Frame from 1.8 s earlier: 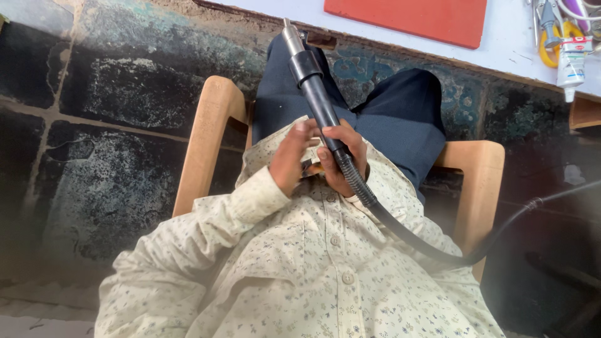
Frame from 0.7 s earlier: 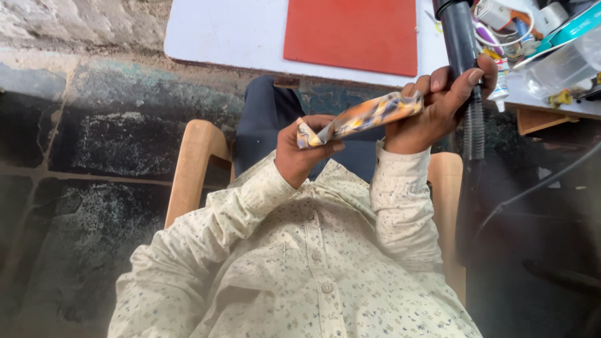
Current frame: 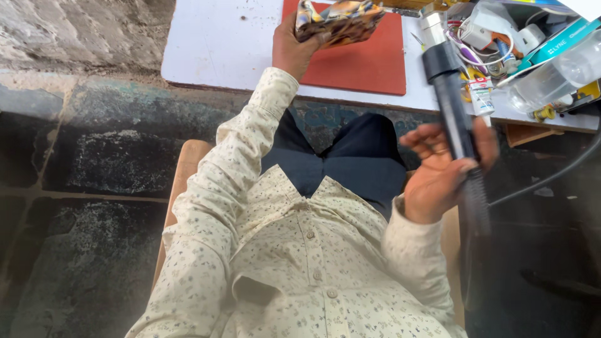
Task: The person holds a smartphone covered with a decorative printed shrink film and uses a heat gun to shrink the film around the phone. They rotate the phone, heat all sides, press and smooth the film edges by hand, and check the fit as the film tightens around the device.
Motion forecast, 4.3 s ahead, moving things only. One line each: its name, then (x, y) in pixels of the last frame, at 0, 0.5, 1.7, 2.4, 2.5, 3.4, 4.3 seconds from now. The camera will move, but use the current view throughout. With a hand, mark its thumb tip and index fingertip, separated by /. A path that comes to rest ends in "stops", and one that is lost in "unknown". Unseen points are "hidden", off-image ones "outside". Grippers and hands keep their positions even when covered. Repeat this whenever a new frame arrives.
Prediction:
black heat gun: (450, 103) (370, 116) (361, 94) (372, 16) (361, 3) (336, 2) (336, 1)
smartphone wrapped in printed film: (340, 23) (332, 32) stops
left hand: (326, 35)/(318, 17) (312, 33)/(301, 22) (288, 15)/(294, 18) (296, 26)/(286, 9) (303, 34)/(285, 9) (302, 25)/outside (306, 38)/outside
right hand: (474, 167)/(481, 124) (392, 157)/(396, 128) (376, 119)/(383, 91) (360, 59)/(382, 31) (345, 43)/(366, 20) (320, 36)/(331, 18) (320, 35)/(332, 18)

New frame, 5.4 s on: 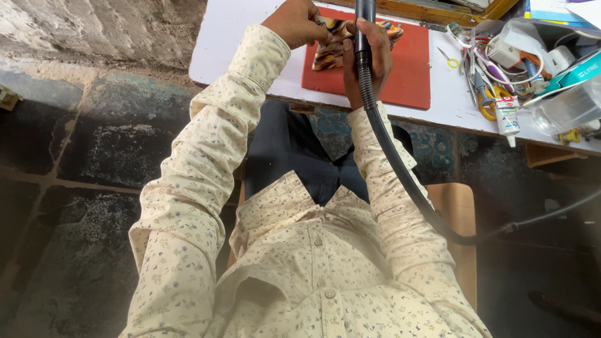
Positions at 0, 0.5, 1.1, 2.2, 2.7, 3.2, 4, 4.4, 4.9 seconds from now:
black heat gun: (365, 9) (365, 7) (364, 8) (364, 4) (363, 3) (364, 3) (366, 4) (366, 2) (383, 11)
left hand: (331, 38)/(317, 36) (326, 32)/(321, 35) (330, 40)/(321, 36) (331, 35)/(322, 34) (333, 38)/(320, 33) (329, 46)/(329, 16) (331, 45)/(335, 12) (330, 54)/outside (338, 54)/(334, 32)
right hand: (347, 39)/(359, 24) (348, 39)/(360, 23) (348, 37)/(359, 21) (348, 38)/(360, 21) (347, 38)/(359, 22) (348, 39)/(359, 22) (350, 38)/(361, 21) (350, 38)/(361, 21) (373, 46)/(391, 17)

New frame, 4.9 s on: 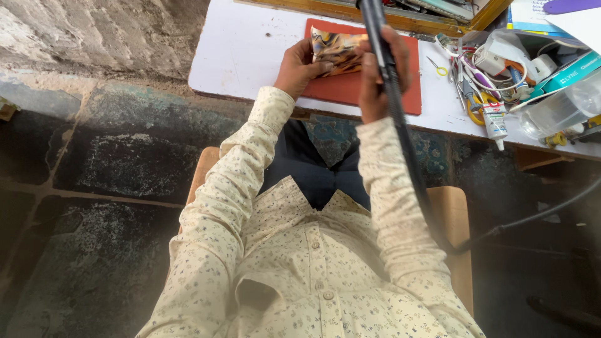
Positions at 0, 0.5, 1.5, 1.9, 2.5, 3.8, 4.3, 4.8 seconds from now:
black heat gun: (375, 23) (380, 125) (378, 123) (398, 121) (404, 117) (407, 114) (409, 112) (382, 115)
right hand: (366, 56)/(382, 29) (398, 161)/(407, 127) (391, 154)/(400, 128) (408, 145)/(415, 122) (415, 141)/(424, 118) (421, 137)/(428, 117) (423, 134)/(429, 114) (394, 139)/(401, 116)

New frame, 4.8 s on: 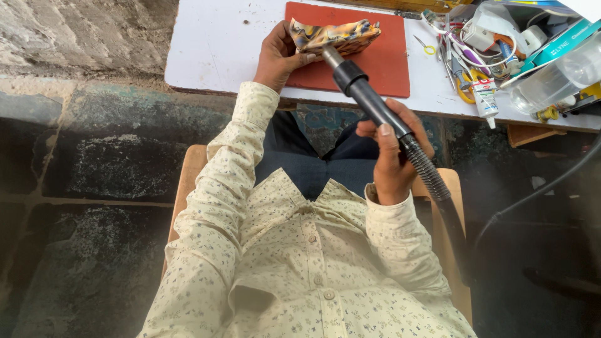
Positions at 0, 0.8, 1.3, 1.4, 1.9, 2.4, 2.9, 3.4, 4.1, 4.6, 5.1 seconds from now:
black heat gun: (370, 100) (372, 100) (401, 92) (405, 91) (360, 102) (406, 89) (371, 94) (419, 27) (388, 80) stops
right hand: (384, 124)/(390, 100) (384, 122)/(389, 99) (416, 117)/(421, 94) (415, 115)/(422, 94) (369, 130)/(375, 106) (415, 115)/(423, 93) (375, 122)/(386, 100) (401, 57)/(423, 40) (365, 119)/(368, 106) (305, 199)/(294, 187) (306, 119)/(334, 67)

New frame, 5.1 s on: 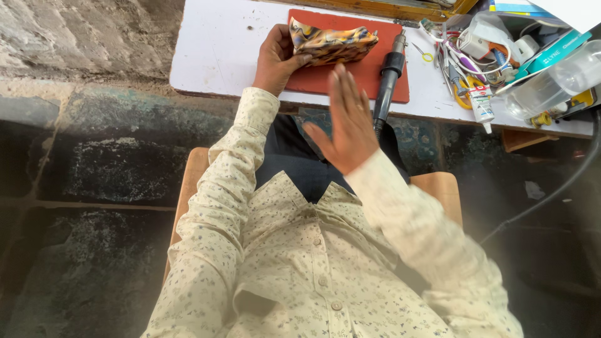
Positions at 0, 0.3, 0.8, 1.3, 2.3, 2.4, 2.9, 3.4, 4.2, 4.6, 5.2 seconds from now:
smartphone wrapped in printed film: (333, 45) (333, 43) (330, 44) (329, 43) (329, 45) (328, 45) (325, 53) (349, 115) (357, 148) (359, 155) (355, 157)
left hand: (309, 55)/(301, 36) (305, 47)/(298, 33) (307, 55)/(298, 37) (308, 54)/(298, 35) (306, 54)/(296, 36) (306, 54)/(295, 36) (300, 44)/(289, 31) (306, 119)/(297, 101) (262, 260)/(237, 252) (283, 281)/(259, 261) (311, 250)/(287, 209)
right hand: (308, 123)/(335, 72) (274, 94)/(305, 45) (309, 79)/(350, 37) (304, 81)/(346, 37) (306, 88)/(346, 37) (315, 82)/(357, 35) (367, 97)/(362, 84) (367, 122)/(365, 112) (379, 150)/(380, 133) (377, 158)/(378, 141) (374, 159)/(373, 145)

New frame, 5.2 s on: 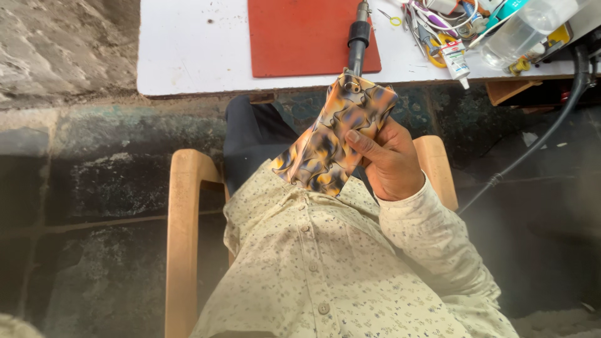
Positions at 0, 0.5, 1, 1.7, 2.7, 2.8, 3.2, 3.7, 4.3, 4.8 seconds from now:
smartphone wrapped in printed film: (336, 134) (332, 134) (322, 133) (315, 128) (299, 118) (296, 120) (292, 136) (293, 138) (302, 122) (305, 123)
left hand: (297, 229)/(263, 192) (297, 113)/(292, 92) (299, 118)/(297, 116) (301, 108)/(310, 105) (272, 95)/(294, 80) (267, 93)/(290, 82) (268, 101)/(302, 92) (278, 106)/(316, 91) (253, 90)/(314, 82) (262, 94)/(317, 88)
right hand: (354, 133)/(352, 119) (334, 137)/(332, 124) (327, 145)/(323, 126) (317, 139)/(317, 120) (306, 119)/(302, 82) (298, 128)/(295, 86) (311, 154)/(314, 119) (320, 153)/(317, 150) (327, 139)/(324, 138) (313, 127)/(309, 126)

